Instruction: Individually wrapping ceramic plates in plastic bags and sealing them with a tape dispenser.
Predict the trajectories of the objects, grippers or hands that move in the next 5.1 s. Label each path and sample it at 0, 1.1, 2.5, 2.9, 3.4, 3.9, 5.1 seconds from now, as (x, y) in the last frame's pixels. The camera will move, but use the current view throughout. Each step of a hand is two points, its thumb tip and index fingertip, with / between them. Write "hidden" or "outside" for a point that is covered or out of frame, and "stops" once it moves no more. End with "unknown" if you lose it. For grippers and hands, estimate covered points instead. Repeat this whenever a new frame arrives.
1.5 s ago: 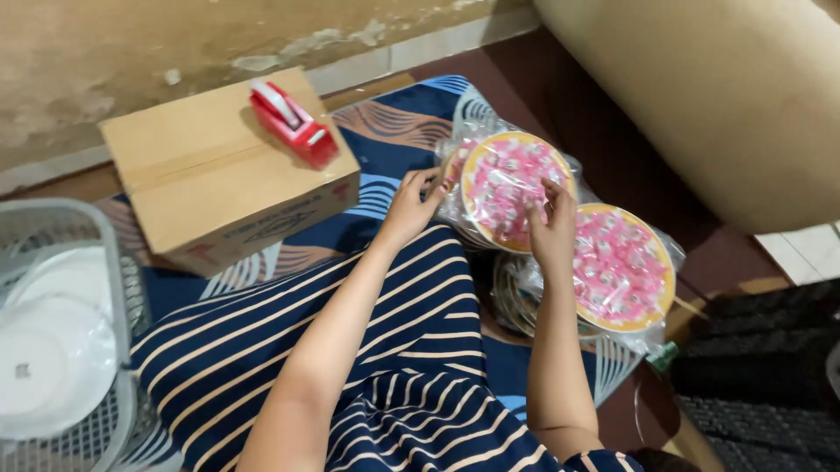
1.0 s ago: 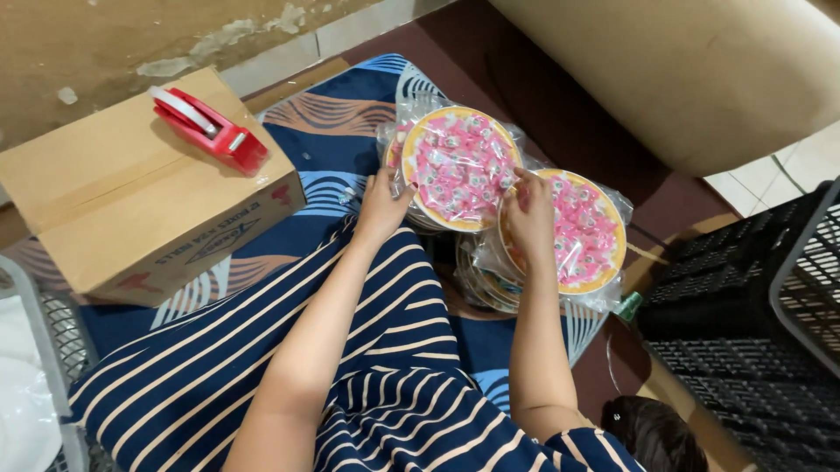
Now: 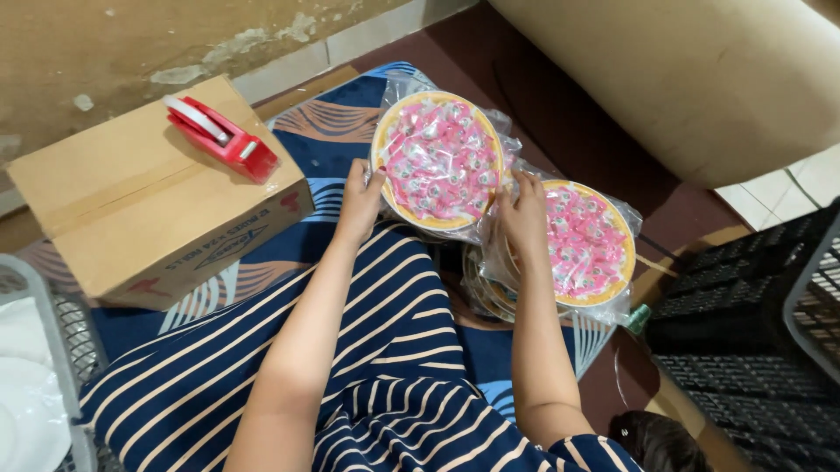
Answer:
pink patterned plate in clear plastic bag: (438, 161) (205, 212) (95, 223) (147, 227) (157, 214) (147, 221) (136, 193)
left hand: (379, 170)/(379, 170) (174, 257)/(123, 221) (70, 268)/(57, 259) (132, 254)/(127, 264) (127, 257)/(63, 268) (90, 276)/(100, 271) (145, 255)/(121, 247)
right hand: (497, 191)/(509, 173) (284, 194)/(284, 182) (263, 197)/(253, 200) (250, 219)/(254, 211) (231, 253)/(233, 215) (244, 229)/(245, 229) (231, 226)/(235, 221)

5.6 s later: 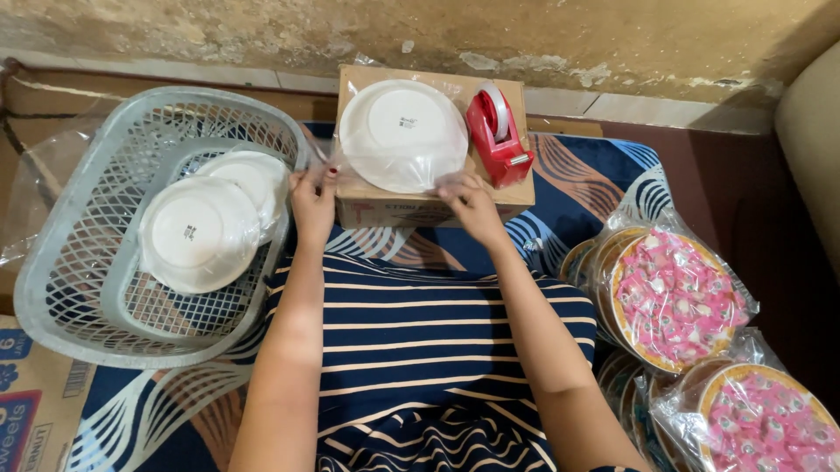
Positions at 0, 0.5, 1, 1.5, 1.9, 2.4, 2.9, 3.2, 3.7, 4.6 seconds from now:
left hand: (334, 173)/(331, 172) (331, 157)/(289, 145) (391, 190)/(393, 153) (392, 177)/(390, 171) (367, 187)/(374, 180) (360, 202)/(350, 220) (362, 199)/(349, 219) (352, 181)/(360, 199) (367, 199)/(390, 178) (385, 159)/(388, 157)
right hand: (433, 194)/(435, 194) (435, 200)/(438, 195) (436, 203)/(435, 199) (441, 200)/(437, 194) (441, 188)/(442, 187) (423, 173)/(439, 169) (412, 203)/(406, 182) (424, 192)/(416, 190) (442, 198)/(440, 188) (430, 216)/(428, 202)

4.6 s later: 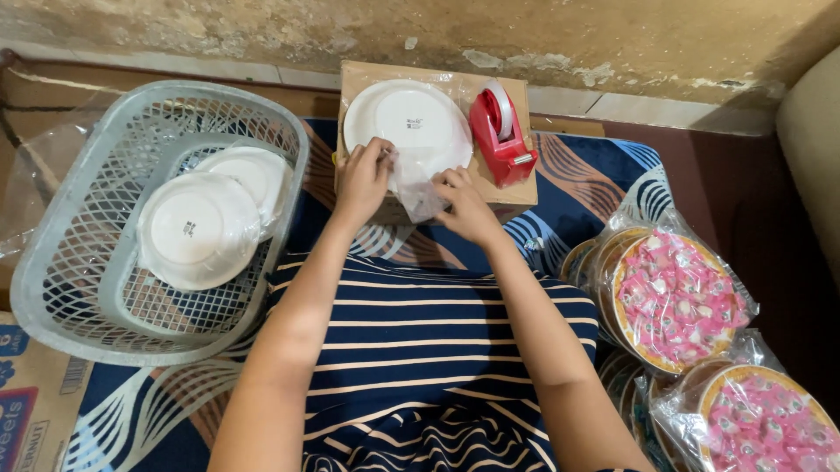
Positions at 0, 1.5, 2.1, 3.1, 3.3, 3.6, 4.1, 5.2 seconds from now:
left hand: (389, 156)/(392, 154) (426, 212)/(433, 169) (404, 207)/(426, 175) (415, 189)/(414, 188) (418, 198)/(414, 170) (410, 193)/(412, 178) (407, 181)/(409, 183) (408, 177)/(409, 174)
right hand: (433, 214)/(432, 200) (431, 220)/(428, 194) (430, 204)/(429, 207) (438, 200)/(444, 187) (442, 189)/(445, 188) (440, 185)/(443, 189) (431, 202)/(444, 195) (433, 189)/(441, 182)

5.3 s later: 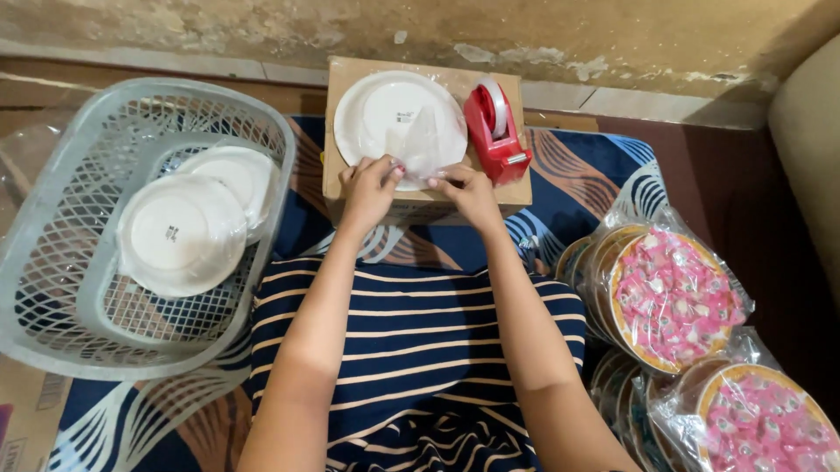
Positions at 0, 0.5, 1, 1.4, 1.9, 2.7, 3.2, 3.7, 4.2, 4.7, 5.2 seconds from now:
left hand: (401, 172)/(399, 172) (425, 138)/(428, 133) (428, 140)/(426, 144) (406, 129)/(406, 138) (417, 133)/(419, 137) (426, 138)/(427, 143) (428, 137)/(424, 129) (413, 121)/(389, 92) (425, 178)/(428, 149) (425, 175)/(431, 153) (410, 173)/(417, 155)
right hand: (427, 186)/(434, 180) (427, 184)/(432, 182) (429, 182)/(433, 180) (433, 178)/(450, 158) (448, 172)/(442, 153) (451, 167)/(440, 164) (429, 174)/(432, 169) (432, 176)/(433, 171) (431, 179)/(430, 163) (428, 181)/(428, 171) (433, 167)/(429, 162)

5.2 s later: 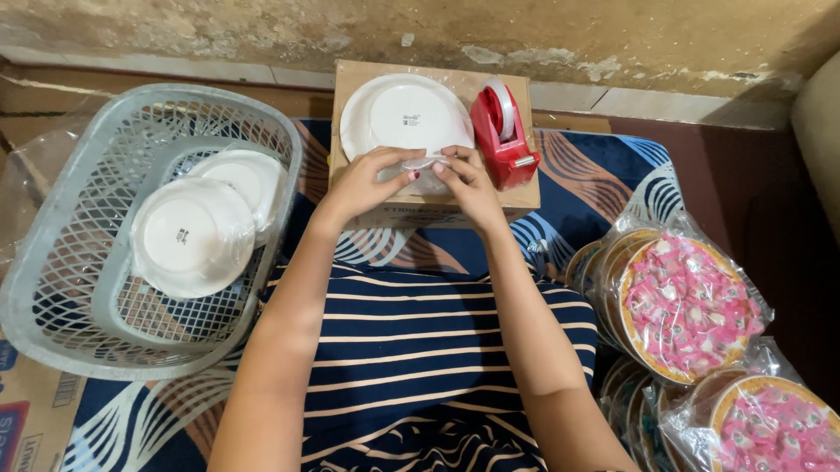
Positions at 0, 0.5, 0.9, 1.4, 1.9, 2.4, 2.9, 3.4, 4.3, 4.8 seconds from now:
left hand: (411, 178)/(418, 159) (410, 176)/(399, 158) (410, 172)/(406, 173) (412, 171)/(408, 158) (402, 158)/(388, 153) (398, 177)/(402, 161) (401, 166)/(395, 158) (396, 164)/(394, 161) (407, 193)/(396, 170) (403, 188)/(394, 184)
right hand: (435, 171)/(432, 166) (435, 170)/(429, 170) (434, 167)/(427, 168) (435, 167)/(433, 163) (428, 181)/(428, 157) (421, 183)/(424, 173) (423, 172)/(438, 159) (436, 161)/(437, 157) (422, 194)/(426, 179) (425, 190)/(430, 180)

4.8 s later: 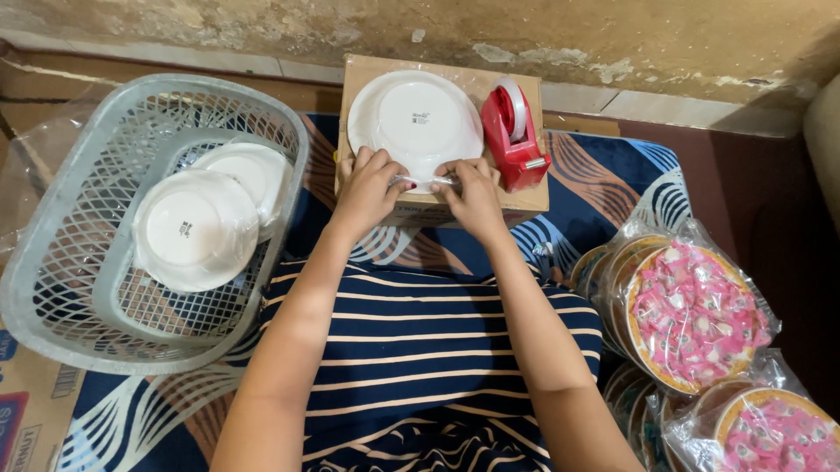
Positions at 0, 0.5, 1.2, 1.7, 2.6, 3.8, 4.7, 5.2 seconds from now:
pink patterned plate in clear plastic bag: (415, 130) (413, 129) (398, 130) stops
left hand: (412, 185)/(403, 180) (405, 175)/(399, 180) (398, 176)/(395, 144) (399, 173)/(404, 149) (397, 167)/(408, 150) (401, 166)/(409, 150) (411, 178)/(409, 155) (408, 173)/(411, 154)
right hand: (434, 187)/(440, 177) (438, 170)/(445, 169) (418, 172)/(441, 135) (467, 170)/(476, 148) (423, 178)/(433, 176) (416, 179)/(420, 180) (418, 183)/(434, 173) (452, 168)/(452, 162)

